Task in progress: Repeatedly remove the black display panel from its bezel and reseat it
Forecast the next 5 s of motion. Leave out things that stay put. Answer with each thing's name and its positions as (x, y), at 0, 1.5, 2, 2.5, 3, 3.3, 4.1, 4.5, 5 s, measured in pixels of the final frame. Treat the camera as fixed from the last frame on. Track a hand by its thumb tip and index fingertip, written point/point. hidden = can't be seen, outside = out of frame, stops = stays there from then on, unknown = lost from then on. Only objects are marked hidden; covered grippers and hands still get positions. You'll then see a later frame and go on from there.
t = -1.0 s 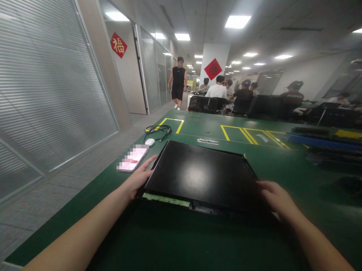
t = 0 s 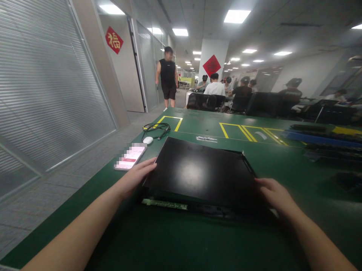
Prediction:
black display panel: (201, 169) (222, 168) (260, 169) (298, 169) (296, 170) (293, 169) (285, 167) (282, 166) (272, 165)
left hand: (159, 164)/(161, 158) (157, 160)/(160, 154) (160, 161)/(159, 167) (160, 163)/(163, 168) (164, 170)/(165, 170) (163, 171)/(165, 171) (165, 175)/(167, 176) stops
right hand: (261, 187)/(254, 181) (284, 178)/(274, 179) unknown

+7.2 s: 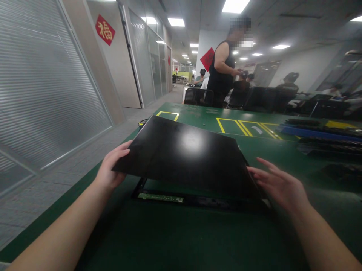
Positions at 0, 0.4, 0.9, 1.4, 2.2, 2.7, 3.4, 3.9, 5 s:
black display panel: (189, 157) (190, 159) (193, 162) (195, 163) (197, 165) stops
left hand: (133, 150)/(138, 141) (141, 154)/(143, 145) (146, 158)/(147, 150) (151, 160)/(152, 152) (154, 162)/(154, 155) (155, 164)/(155, 157) stops
right hand: (267, 168)/(257, 159) (263, 168)/(255, 163) (261, 168)/(255, 166) (261, 168)/(257, 167) (255, 171)/(253, 171) (253, 172)/(251, 173) (252, 173)/(250, 175) stops

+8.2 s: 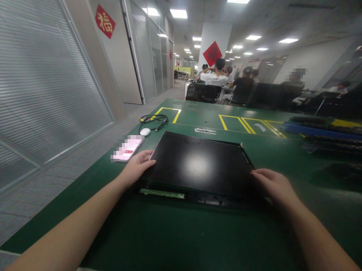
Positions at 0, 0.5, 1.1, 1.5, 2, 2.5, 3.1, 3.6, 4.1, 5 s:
left hand: (159, 160)/(158, 153) (157, 156)/(158, 151) (156, 162)/(158, 158) (156, 164)/(158, 160) (156, 165)/(157, 161) (151, 162)/(157, 161) (150, 161)/(157, 160) stops

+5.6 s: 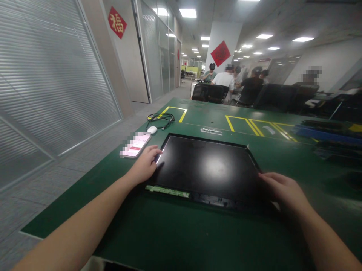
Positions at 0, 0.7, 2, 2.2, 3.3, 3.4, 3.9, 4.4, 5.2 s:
black display panel: (206, 166) (207, 166) (207, 166) (207, 166) (204, 164) (204, 163) (204, 163) (204, 162) (221, 160)
left hand: (155, 163)/(163, 155) (160, 183)/(171, 166) (161, 164)/(163, 154) (158, 162)/(163, 152) (160, 155)/(158, 147) (161, 156)/(158, 147) (161, 157)/(166, 150) (167, 158)/(168, 150) (164, 153)/(167, 146)

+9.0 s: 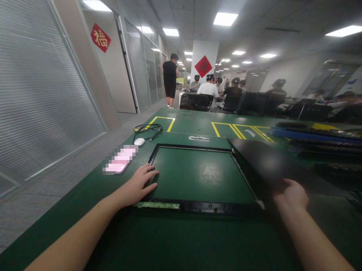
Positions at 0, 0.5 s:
right hand: (280, 181)/(290, 181) (276, 181)/(282, 177)

